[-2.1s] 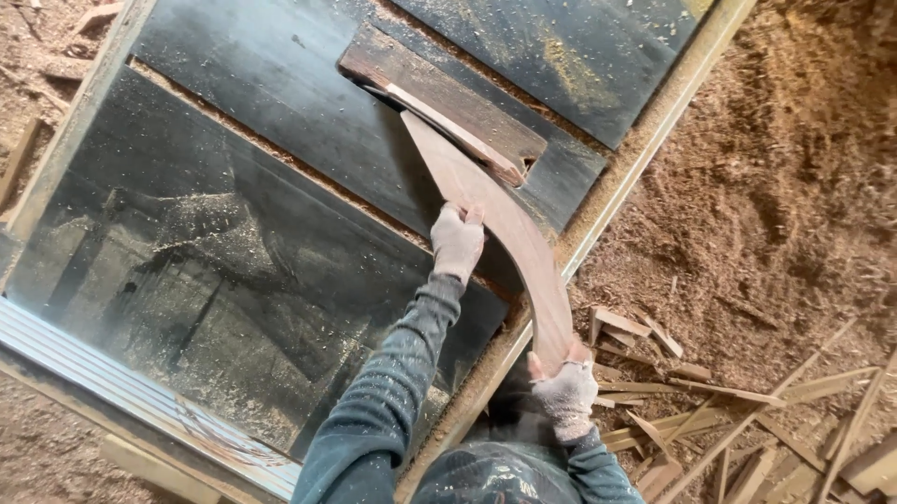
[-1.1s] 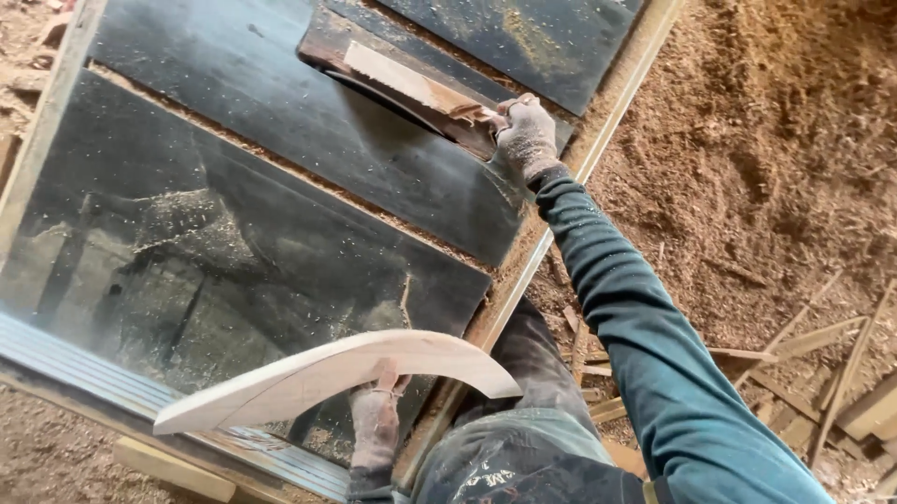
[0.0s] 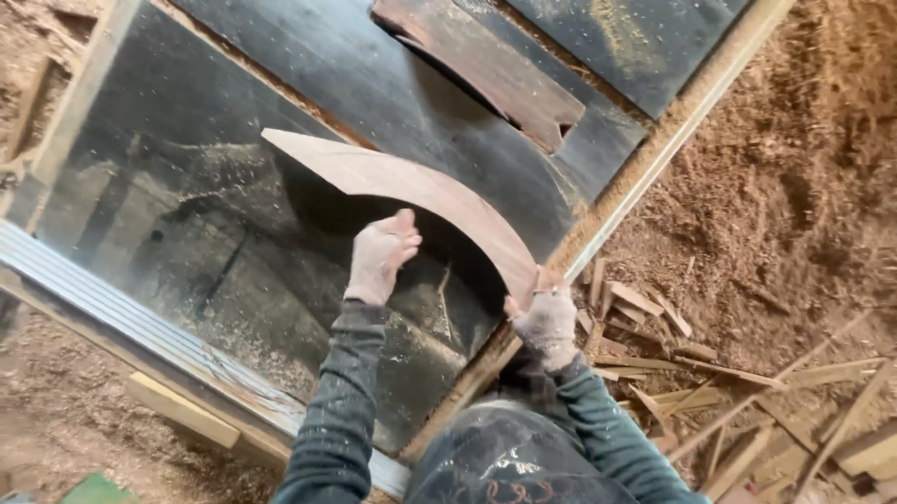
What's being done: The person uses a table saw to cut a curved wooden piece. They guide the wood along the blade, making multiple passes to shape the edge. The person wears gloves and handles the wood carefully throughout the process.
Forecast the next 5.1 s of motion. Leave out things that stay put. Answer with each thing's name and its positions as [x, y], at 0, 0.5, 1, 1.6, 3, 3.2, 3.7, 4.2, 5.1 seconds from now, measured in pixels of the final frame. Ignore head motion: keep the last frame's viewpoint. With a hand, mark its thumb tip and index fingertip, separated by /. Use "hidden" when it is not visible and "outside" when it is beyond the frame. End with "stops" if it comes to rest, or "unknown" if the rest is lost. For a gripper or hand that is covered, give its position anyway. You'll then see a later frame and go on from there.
curved wooden piece: [432, 189] [422, 128] [419, 84] [428, 87] [430, 89] [432, 93] [426, 84] [443, 99] [437, 95]
left hand: [405, 206]/[408, 217] [360, 108]/[353, 124] [351, 47]/[349, 69] [359, 46]/[357, 64] [362, 46]/[359, 65] [362, 49]/[360, 67] [355, 45]/[355, 64] [378, 62]/[376, 80] [370, 57]/[365, 76]
right hand: [508, 296]/[541, 262] [474, 258]/[522, 220] [465, 222]/[509, 191] [468, 224]/[508, 197] [460, 229]/[502, 201] [461, 228]/[500, 202] [458, 228]/[499, 201] [471, 241]/[514, 212] [462, 237]/[503, 209]

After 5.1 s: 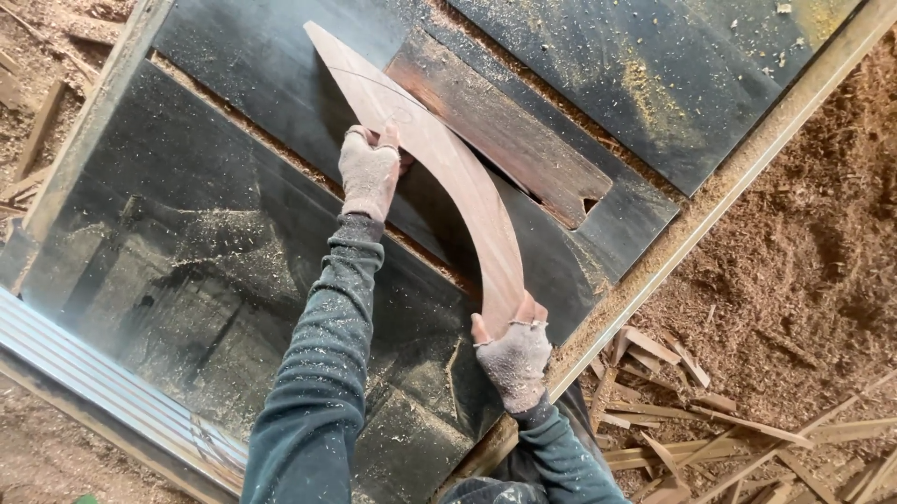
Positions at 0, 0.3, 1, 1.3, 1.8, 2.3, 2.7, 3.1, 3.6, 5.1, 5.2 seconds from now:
curved wooden piece: [454, 165] [440, 156] [463, 178] [449, 160] [469, 182] [473, 183] [449, 169] [470, 182] [458, 170] [447, 170] [456, 171]
left hand: [384, 125]/[378, 142] [371, 112]/[368, 129] [397, 136]/[389, 152] [379, 121]/[374, 140] [409, 144]/[402, 160] [416, 147]/[407, 161] [385, 122]/[378, 140] [412, 143]/[401, 159] [394, 133]/[387, 146] [383, 124]/[379, 138] [396, 131]/[387, 146]
right hand: [475, 316]/[522, 287] [462, 305]/[510, 277] [480, 315]/[533, 286] [473, 304]/[517, 275] [489, 328]/[535, 299] [491, 326]/[536, 301] [469, 309]/[514, 281] [482, 325]/[528, 299] [473, 317]/[520, 289] [460, 313]/[507, 287] [465, 319]/[514, 293]

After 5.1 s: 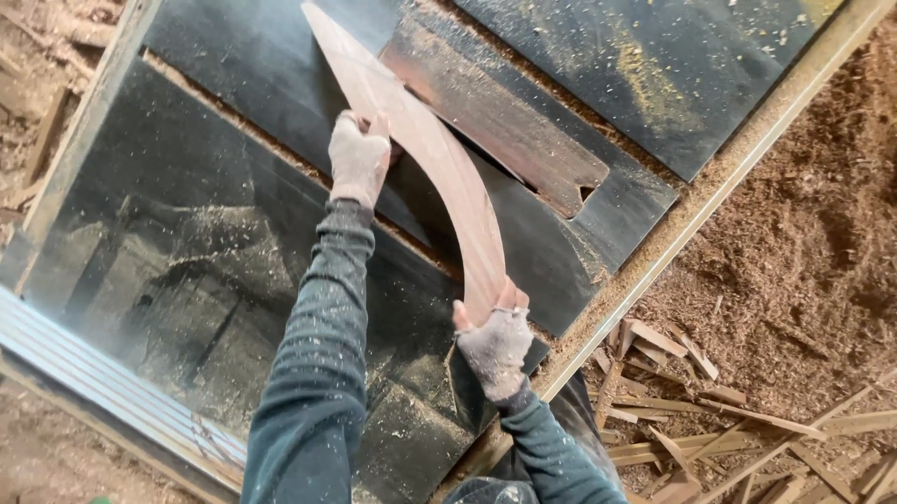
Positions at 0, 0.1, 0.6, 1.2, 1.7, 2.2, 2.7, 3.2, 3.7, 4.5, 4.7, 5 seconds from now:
curved wooden piece: [444, 157] [454, 157] [467, 170] [483, 186] [501, 207] [518, 219] [537, 237] [518, 239] [499, 210] [478, 194] [480, 191] [492, 203]
short wooden wedge offcut: hidden hidden hidden hidden hidden hidden [470, 131] [461, 112] stops
left hand: [379, 111]/[375, 125] [392, 117]/[384, 134] [403, 128]/[396, 144] [422, 141]/[413, 157] [449, 159]/[434, 177] [467, 172]/[452, 189] [490, 194]/[477, 207] [451, 178]/[442, 197] [433, 151]/[426, 165] [412, 133]/[408, 146] [412, 133]/[407, 148] [428, 144]/[423, 158]
right hand: [459, 302]/[507, 275] [464, 308]/[514, 281] [476, 320]/[524, 294] [485, 330]/[537, 306] [501, 344]/[552, 328] [513, 357]/[568, 341] [529, 374]/[583, 363] [509, 356]/[567, 331] [501, 316]/[546, 286] [480, 296]/[521, 273] [480, 301]/[522, 278] [487, 311]/[531, 288]

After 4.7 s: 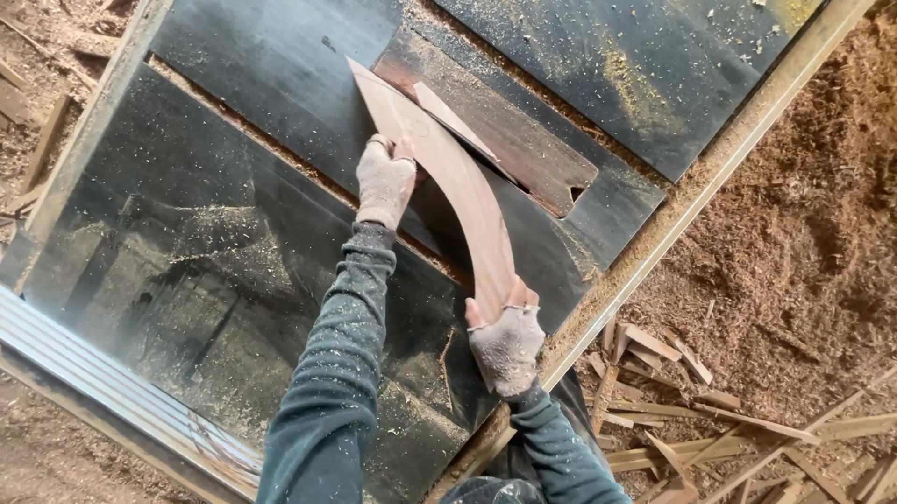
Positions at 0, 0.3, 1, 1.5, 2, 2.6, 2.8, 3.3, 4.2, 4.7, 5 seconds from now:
curved wooden piece: [471, 193] [484, 204] [481, 206] [476, 202] [461, 190] [475, 206] [473, 201] [488, 222] [491, 227] [495, 233] [475, 215]
left hand: [405, 138]/[401, 153] [421, 148]/[416, 163] [422, 148]/[417, 166] [415, 145]/[411, 160] [397, 131]/[394, 148] [419, 148]/[415, 165] [416, 141]/[412, 159] [436, 162]/[430, 177] [439, 166]/[428, 186] [443, 173]/[435, 188] [423, 152]/[418, 171]
right hand: [472, 300]/[513, 277] [480, 310]/[522, 287] [475, 314]/[520, 290] [467, 309]/[513, 285] [458, 297]/[504, 271] [466, 313]/[512, 290] [462, 309]/[509, 286] [473, 328]/[521, 305] [475, 331]/[523, 315] [474, 335]/[524, 319] [458, 318]/[509, 298]

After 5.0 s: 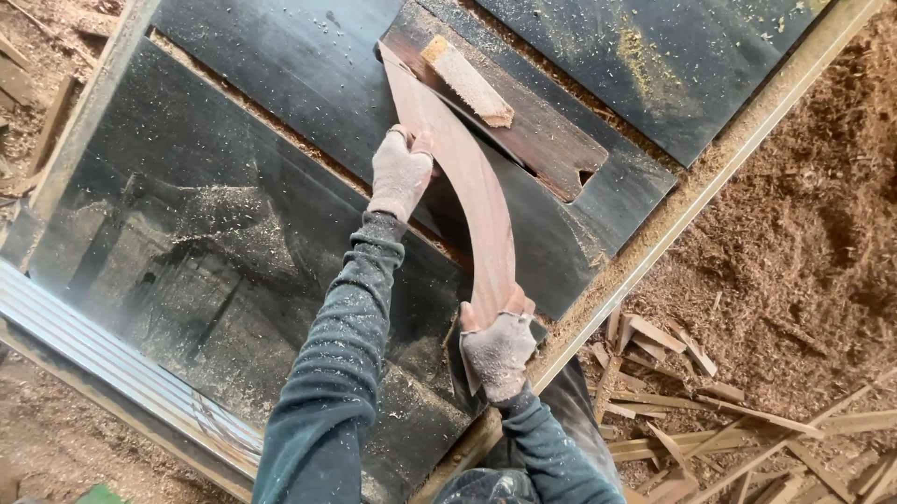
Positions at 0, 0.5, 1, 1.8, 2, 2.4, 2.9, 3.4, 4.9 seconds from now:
curved wooden piece: [482, 199] [483, 202] [499, 217] [498, 217] [502, 222] [497, 220] [492, 215] [506, 227] [546, 111]
left hand: [430, 133]/[424, 153] [433, 136]/[424, 153] [451, 152]/[441, 168] [452, 156]/[443, 173] [456, 157]/[444, 179] [450, 160]/[446, 175] [447, 152]/[439, 169] [461, 163]/[450, 183] [344, 428]/[337, 394]
right hand: [463, 304]/[515, 284] [467, 305]/[516, 284] [477, 321]/[529, 303] [472, 326]/[525, 308] [477, 329]/[531, 314] [473, 327]/[529, 313] [464, 320]/[522, 305] [479, 333]/[531, 320] [667, 195]/[664, 115]

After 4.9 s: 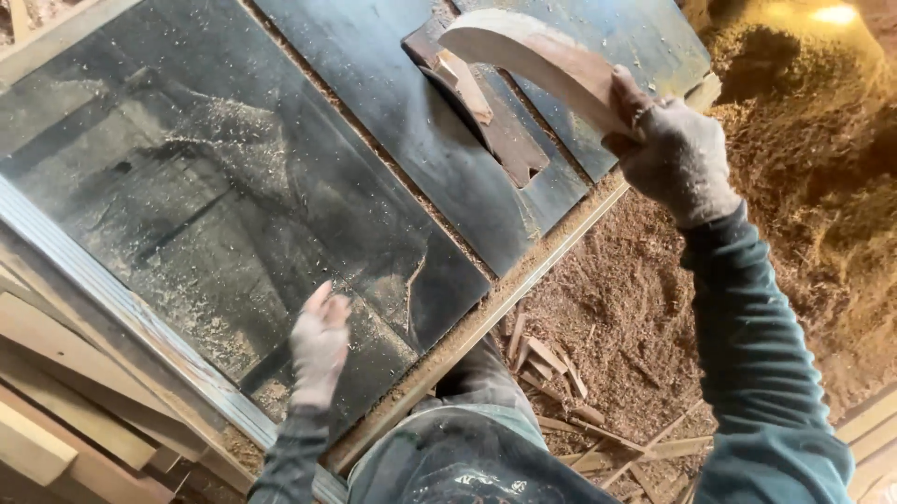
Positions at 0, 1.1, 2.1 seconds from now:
curved wooden piece: [558, 63] [708, 221] [764, 331]
short wooden wedge offcut: [465, 87] [548, 194] hidden
left hand: [344, 298]/[330, 282] [381, 372]/[371, 356] [764, 334]/[749, 329]
right hand: [611, 127]/[619, 72] [744, 279]/[748, 219] [770, 419]/[757, 401]

